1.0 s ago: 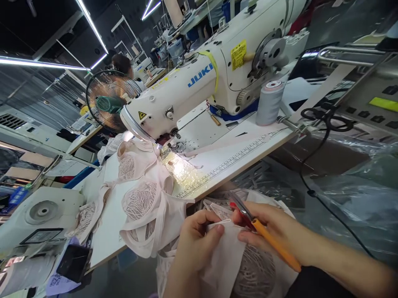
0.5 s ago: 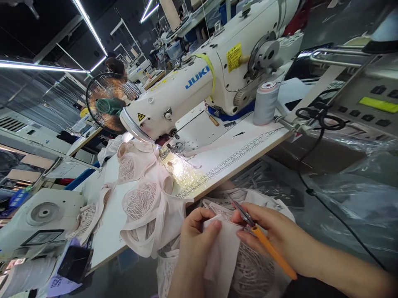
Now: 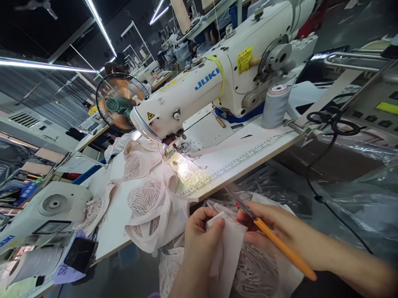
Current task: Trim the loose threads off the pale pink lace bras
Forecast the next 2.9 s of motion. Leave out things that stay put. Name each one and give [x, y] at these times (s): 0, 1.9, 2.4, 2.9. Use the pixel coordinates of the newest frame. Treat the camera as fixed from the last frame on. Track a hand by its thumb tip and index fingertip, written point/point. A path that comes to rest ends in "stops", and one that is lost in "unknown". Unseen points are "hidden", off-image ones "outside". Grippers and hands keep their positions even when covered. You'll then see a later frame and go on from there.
scissors with orange and red handles: [260, 224] [262, 229] [269, 228] [272, 222]
left hand: [228, 217]/[218, 220] [219, 219]/[221, 229] [226, 223]/[224, 230] [225, 225]/[223, 227]
right hand: [238, 228]/[248, 228] [254, 249]/[269, 245] [262, 248]/[279, 242] [271, 244]/[286, 238]

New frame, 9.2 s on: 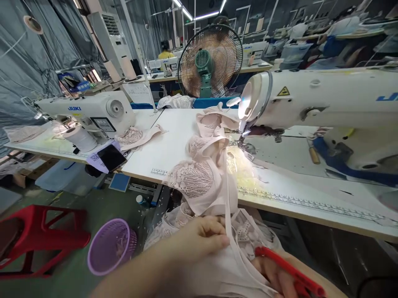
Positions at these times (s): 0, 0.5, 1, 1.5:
scissors with orange and red handles: hidden [283, 235] [256, 218] [268, 210]
pale pink lace bra: [230, 269] [222, 249] [218, 246] [228, 246]
left hand: [242, 249]/[221, 253] [234, 229]/[213, 234] [229, 224]/[210, 231] [233, 223]/[218, 231]

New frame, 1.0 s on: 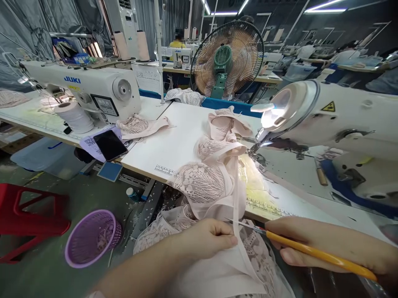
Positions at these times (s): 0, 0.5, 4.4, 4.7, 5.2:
scissors with orange and red handles: [277, 238] [298, 234] [329, 297] outside [300, 288]
pale pink lace bra: [233, 267] [251, 271] outside outside outside
left hand: [249, 244]/[222, 246] [258, 244]/[238, 250] [300, 266]/[267, 261] [269, 246]/[260, 252] [270, 242]/[264, 250]
right hand: [278, 251]/[280, 252] [306, 262]/[280, 247] outside outside outside

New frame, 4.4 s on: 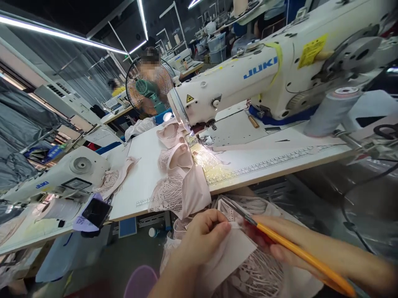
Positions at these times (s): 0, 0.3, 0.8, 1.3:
scissors with orange and red handles: [264, 230] [263, 239] [259, 235] [260, 236]
pale pink lace bra: [243, 263] [238, 260] [234, 261] [234, 262]
left hand: [233, 221]/[224, 232] [220, 218]/[219, 227] [218, 215]/[217, 224] [227, 218]/[212, 235]
right hand: [261, 250]/[259, 249] [271, 269]/[264, 258] [257, 257]/[267, 252] [262, 260]/[260, 254]

